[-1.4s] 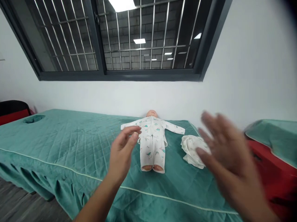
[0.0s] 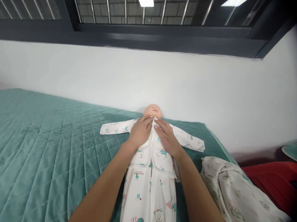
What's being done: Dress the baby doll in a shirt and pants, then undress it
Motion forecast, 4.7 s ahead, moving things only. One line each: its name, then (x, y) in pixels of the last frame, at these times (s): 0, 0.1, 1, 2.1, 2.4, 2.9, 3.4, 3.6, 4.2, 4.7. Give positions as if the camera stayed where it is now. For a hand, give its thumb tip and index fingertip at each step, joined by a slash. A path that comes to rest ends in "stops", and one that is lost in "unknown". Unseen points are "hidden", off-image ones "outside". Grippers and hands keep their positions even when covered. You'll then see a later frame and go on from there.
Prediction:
left hand: (151, 122)/(155, 117) (151, 123)/(155, 117) (150, 123)/(156, 119) (150, 123)/(155, 122) (151, 126)/(155, 129) (154, 127)/(156, 130) (154, 127)/(156, 129) (154, 129)/(156, 129) (157, 129)/(161, 129) (155, 142)/(157, 143)
right hand: (156, 126)/(154, 121) (156, 126)/(154, 120) (155, 127)/(156, 119) (157, 127)/(158, 120) (160, 130)/(158, 130) (157, 130)/(156, 131) (156, 130)/(157, 131) (156, 130)/(157, 131) (160, 130)/(158, 122) (167, 129)/(164, 126)

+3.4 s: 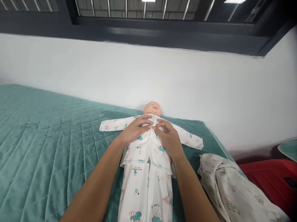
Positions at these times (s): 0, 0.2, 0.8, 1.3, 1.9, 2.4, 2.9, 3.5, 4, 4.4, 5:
white printed baby shirt: (150, 141) (150, 141) (151, 142) (151, 142) (151, 142) (149, 142) (150, 142) (175, 143) (178, 144) (175, 153) (176, 153)
left hand: (153, 124)/(155, 126) (153, 126)/(155, 126) (157, 126)/(160, 126) (154, 139)/(156, 140) (152, 141)/(154, 140) (151, 141)/(153, 139) (151, 141)/(152, 139) (137, 118)/(134, 119) (119, 119)/(121, 117) (134, 121)/(134, 117) (125, 120)/(128, 116)
right hand: (155, 127)/(157, 128) (156, 127)/(157, 128) (159, 127)/(157, 119) (166, 126)/(163, 123) (154, 140)/(154, 121) (153, 138)/(153, 121) (157, 135)/(159, 135) (179, 123)/(175, 121) (181, 131)/(181, 130) (171, 130)/(167, 123) (176, 130)/(173, 124)

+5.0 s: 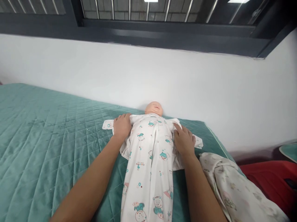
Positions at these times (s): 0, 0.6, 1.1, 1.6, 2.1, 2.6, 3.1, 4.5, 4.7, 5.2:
baby doll: (152, 133) (152, 133) (152, 133) (152, 133) (151, 131) (153, 131) (158, 132) (154, 132) stops
white printed baby shirt: (176, 151) (175, 148) (175, 149) (176, 150) (126, 144) (127, 143) (131, 142) (127, 141) (126, 140) (124, 140)
left hand: (127, 118)/(130, 115) (125, 120)/(131, 115) (129, 125)/(132, 116) (129, 125)/(132, 116) (129, 125)/(129, 119) (129, 126)/(129, 116) (127, 127)/(126, 121) (125, 122)/(127, 117) (125, 120)/(126, 118) (119, 121)/(121, 119)
right hand: (177, 130)/(174, 123) (177, 129)/(176, 124) (173, 131)/(176, 124) (175, 131)/(176, 122) (131, 123)/(130, 119) (133, 121)/(132, 119) (140, 117)/(137, 115) (134, 119)/(133, 116) (151, 112)/(149, 110) (179, 128)/(177, 126)

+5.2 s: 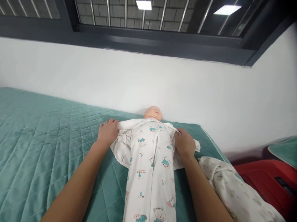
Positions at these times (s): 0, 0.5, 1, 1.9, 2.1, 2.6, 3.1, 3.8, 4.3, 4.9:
baby doll: (152, 137) (152, 137) (148, 135) (140, 134) (139, 133) (137, 130) (137, 132) (144, 134) stops
white printed baby shirt: (123, 147) (172, 144) (176, 153) (173, 150) (173, 149) (171, 146) (174, 147) (180, 152) stops
white printed baby pants: (151, 173) (151, 173) (151, 173) (151, 173) (151, 173) (151, 173) (151, 173) (151, 173) (142, 166) (141, 172)
left hand: (116, 127)/(119, 124) (163, 128)/(165, 129) (174, 139)/(174, 135) (169, 135)/(170, 130) (168, 132)/(169, 127) (165, 124)/(166, 121) (169, 132)/(168, 127) (142, 123)/(141, 118) (144, 129)/(143, 118) (142, 124)/(144, 125)
right hand: (177, 133)/(175, 131) (172, 132)/(173, 129) (179, 133)/(176, 129) (184, 134)/(180, 133) (185, 134)/(182, 132) (189, 132)/(186, 130) (188, 131)/(186, 130) (168, 128)/(167, 124) (157, 130)/(156, 123) (149, 136)/(152, 124)

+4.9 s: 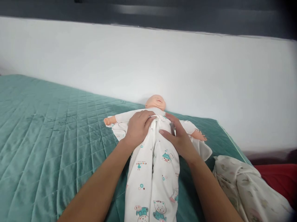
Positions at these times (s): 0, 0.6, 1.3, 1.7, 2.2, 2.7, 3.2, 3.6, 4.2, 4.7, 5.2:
white printed baby pants: (153, 169) (152, 191) outside outside outside (156, 215) (158, 208) (157, 219) outside outside outside
left hand: (154, 116)/(156, 117) (155, 122)/(155, 121) (142, 150)/(139, 144) (140, 149)/(139, 145) (139, 146)/(134, 146) (147, 145)/(141, 136) (145, 143)/(143, 146) (138, 157)/(138, 161) (137, 164)/(137, 165) (143, 166)/(141, 155) (143, 165)/(141, 159)
right hand: (161, 130)/(165, 117) (163, 130)/(172, 141) (161, 140)/(166, 149) (163, 165)/(166, 174) (170, 164)/(172, 167) (171, 168)/(171, 151) (168, 163)/(172, 150) (169, 163)/(173, 155) (170, 161)/(175, 156) (172, 172)/(173, 172) (173, 188)/(179, 196)

